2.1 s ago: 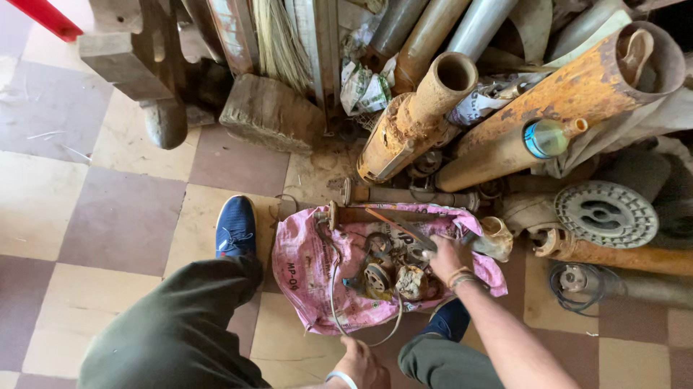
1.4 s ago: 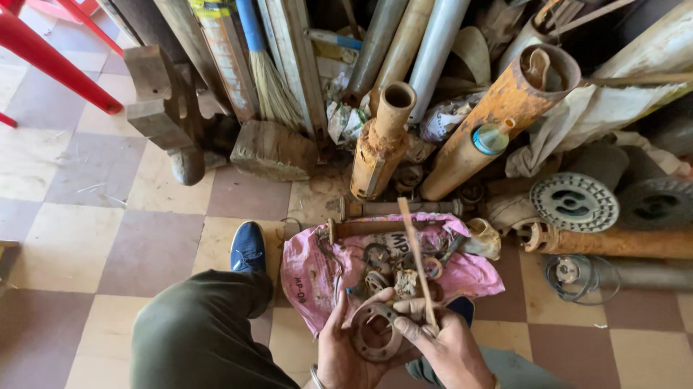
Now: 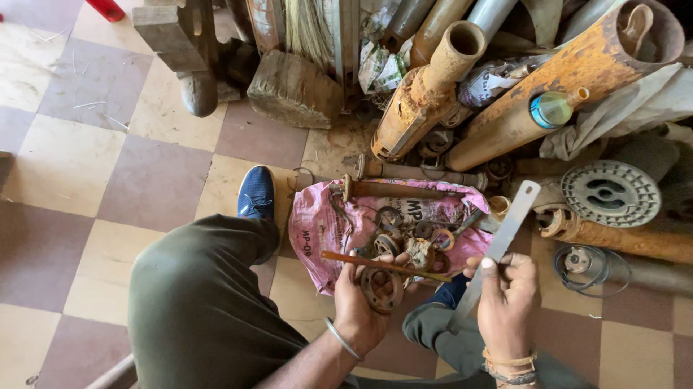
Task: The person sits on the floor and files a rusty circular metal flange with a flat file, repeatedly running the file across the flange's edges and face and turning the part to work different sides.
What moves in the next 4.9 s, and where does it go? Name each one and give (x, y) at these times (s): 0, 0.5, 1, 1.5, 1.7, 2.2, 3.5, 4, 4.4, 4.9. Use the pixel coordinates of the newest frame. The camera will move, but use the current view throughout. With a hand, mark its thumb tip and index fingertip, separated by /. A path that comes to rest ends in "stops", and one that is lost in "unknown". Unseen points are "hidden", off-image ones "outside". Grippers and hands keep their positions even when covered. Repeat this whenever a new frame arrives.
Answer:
rusty circular metal flange: (381, 289) (373, 283) (394, 297) (401, 297) (395, 292) stops
flat steel file blade: (494, 256) (464, 259) (419, 305) (427, 299) (417, 302) (420, 291) (454, 324) (421, 327) (410, 324) (403, 318)
thin rusty orange metal strip: (384, 266) (378, 208) stops
left hand: (351, 251)/(387, 257) (352, 252)/(382, 254) (382, 255)/(425, 257) (363, 247)/(418, 253) (357, 245)/(419, 253) (343, 244)/(413, 255) (354, 244)/(407, 247) (365, 251)/(417, 244) (366, 242)/(423, 243) (374, 252)/(422, 245)
right hand: (486, 260)/(492, 257) (456, 278)/(467, 250) (416, 321)/(428, 288) (414, 319)/(416, 291) (406, 315)/(408, 288) (401, 311)/(401, 287) (439, 338)/(462, 293) (418, 327)/(432, 285) (405, 316)/(412, 284) (402, 306)/(412, 277)

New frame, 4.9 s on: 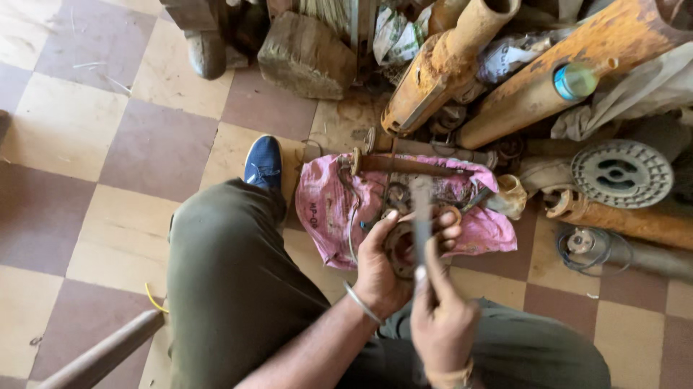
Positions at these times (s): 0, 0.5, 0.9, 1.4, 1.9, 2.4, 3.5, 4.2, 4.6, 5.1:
rusty circular metal flange: (409, 249) (404, 251) (412, 257) (417, 258) (422, 258) (422, 257) (423, 251) (414, 243) (417, 248) (410, 255)
flat steel file blade: (422, 276) (405, 290) (450, 286) (420, 295) (439, 271) (439, 268) (466, 260) (447, 276) (450, 268) (458, 305)
left hand: (394, 212)/(442, 207) (391, 214)/(437, 214) (388, 216)/(438, 215) (404, 220)/(455, 220) (394, 212)/(459, 233) (391, 213)/(454, 232) (416, 229)/(443, 225) (418, 231)/(425, 229) (424, 236)/(428, 234) (433, 259)/(440, 260)
right hand: (421, 265)/(433, 236) (423, 273)/(435, 242) (443, 281)/(458, 252) (429, 281)/(449, 247) (430, 276)/(442, 247) (428, 275)/(440, 245) (459, 274)/(460, 263) (445, 273)/(463, 238) (446, 269)/(461, 233) (461, 289)/(467, 252)

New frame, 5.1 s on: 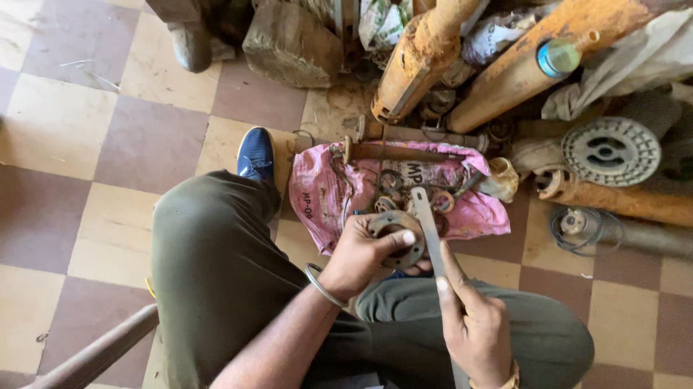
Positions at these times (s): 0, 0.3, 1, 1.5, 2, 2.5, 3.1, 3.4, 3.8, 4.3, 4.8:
rusty circular metal flange: (395, 239) (395, 249) (403, 285) (404, 280) (398, 245) (394, 238) (377, 226) (369, 215) (381, 221) (390, 233) (387, 234)
flat steel file blade: (442, 285) (448, 290) (450, 297) (444, 297) (433, 276) (425, 272) (406, 256) (399, 255) (439, 264) (426, 273) (421, 276)
left hand: (417, 241)/(425, 242) (423, 256)/(426, 258) (421, 298)/(420, 295) (420, 291)/(423, 286) (410, 235)/(414, 234) (403, 227)/(407, 225) (383, 217)/(388, 214) (376, 205)/(382, 203) (397, 224)/(385, 203) (412, 242)/(408, 216) (404, 231)/(405, 223)
right hand: (444, 270)/(449, 233) (449, 276)/(448, 240) (448, 291)/(439, 254) (444, 288)/(443, 251) (431, 271)/(448, 237) (425, 265)/(448, 229) (408, 255)/(430, 221) (398, 254)/(417, 222) (436, 261)/(460, 227) (424, 269)/(447, 232) (422, 265)/(440, 228)

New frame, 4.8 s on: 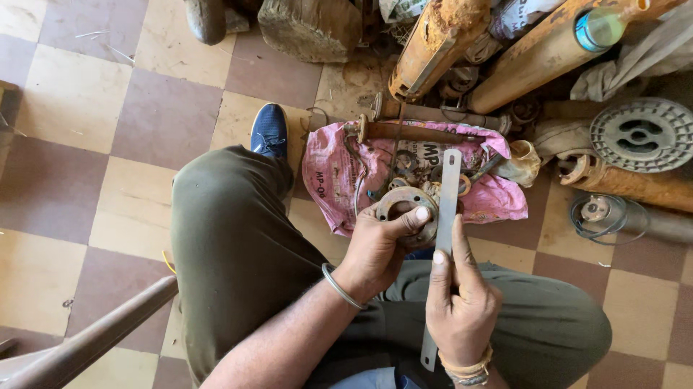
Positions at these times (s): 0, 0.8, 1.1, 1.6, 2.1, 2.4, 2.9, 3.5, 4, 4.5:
rusty circular metal flange: (407, 215) (410, 231) (410, 224) (382, 200) (388, 208) (389, 201) (414, 220) (404, 217) (411, 233) (395, 215)
flat steel file blade: (441, 259) (449, 254) (448, 247) (416, 262) (420, 234) (425, 229) (454, 243) (439, 268) (442, 240) (426, 254)
left hand: (426, 213)/(426, 204) (425, 230)/(426, 220) (422, 218)/(422, 207) (410, 203)/(407, 194) (407, 201)/(404, 190) (403, 196)/(400, 189) (426, 208)/(425, 202) (420, 208)/(415, 200) (422, 216)/(417, 207) (403, 199)/(394, 197)
right hand: (443, 248)/(464, 211) (447, 250)/(446, 213) (445, 245)/(450, 208) (424, 233)/(437, 196) (424, 222)/(440, 187) (427, 221)/(447, 190) (453, 238)/(470, 200) (443, 247)/(454, 212) (439, 243)/(445, 208) (428, 237)/(443, 203)

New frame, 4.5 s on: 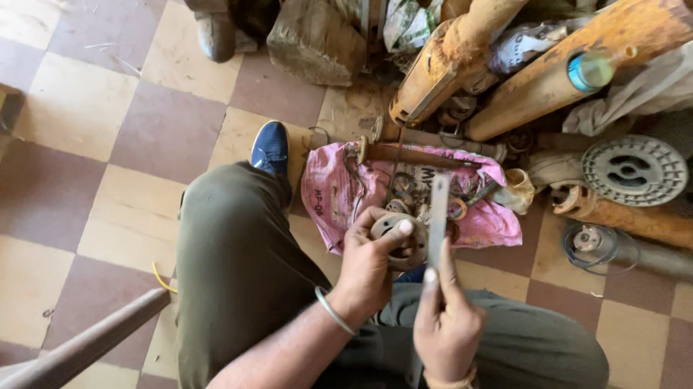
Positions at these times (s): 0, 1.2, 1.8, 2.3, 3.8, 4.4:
rusty circular metal flange: (398, 240) (396, 235) (414, 246) (402, 241) (398, 247) (401, 240)
flat steel file blade: (430, 281) (452, 313) (449, 300) (443, 308) (433, 259) (446, 288)
left hand: (407, 224)/(397, 222) (403, 210)/(399, 209) (418, 230)/(412, 224) (416, 229)/(415, 223) (401, 223)/(398, 223) (397, 215)/(395, 217)
right hand: (432, 264)/(447, 231) (452, 314)/(472, 278) (446, 296)/(469, 259) (445, 299)/(454, 261) (428, 265)/(443, 231) (442, 290)/(480, 251)

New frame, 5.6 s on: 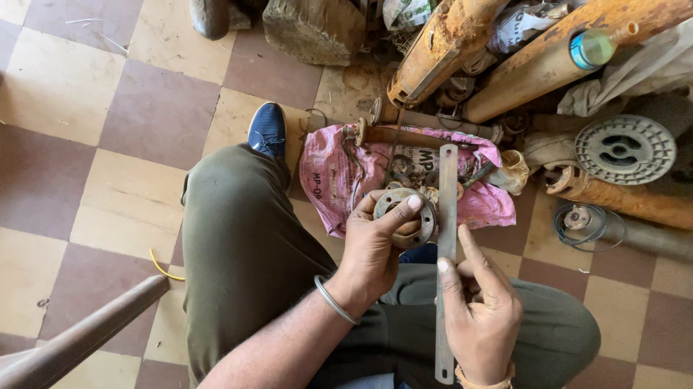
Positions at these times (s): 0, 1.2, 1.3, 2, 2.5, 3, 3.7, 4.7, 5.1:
rusty circular metal flange: (404, 217) (402, 216) (413, 229) (403, 222) (407, 221) (411, 227) (445, 302) (419, 244) (421, 247)
flat steel file blade: (446, 264) (448, 270) (451, 250) (437, 244) (439, 245) (503, 260) (554, 282) (464, 287) (462, 280)
left hand: (413, 200)/(403, 193) (419, 212)/(409, 202) (424, 215)/(415, 206) (412, 207)/(403, 204) (405, 201)/(394, 199) (404, 205)/(404, 203) (461, 325)/(471, 310) (436, 234)/(434, 230) (444, 241)/(439, 234)
right hand: (444, 266)/(468, 227) (445, 264)/(452, 223) (446, 262)/(452, 222) (436, 256)/(448, 221) (429, 260)/(447, 229) (445, 278)/(462, 256) (477, 302)/(490, 276) (465, 297)/(489, 244) (460, 280)/(474, 234)

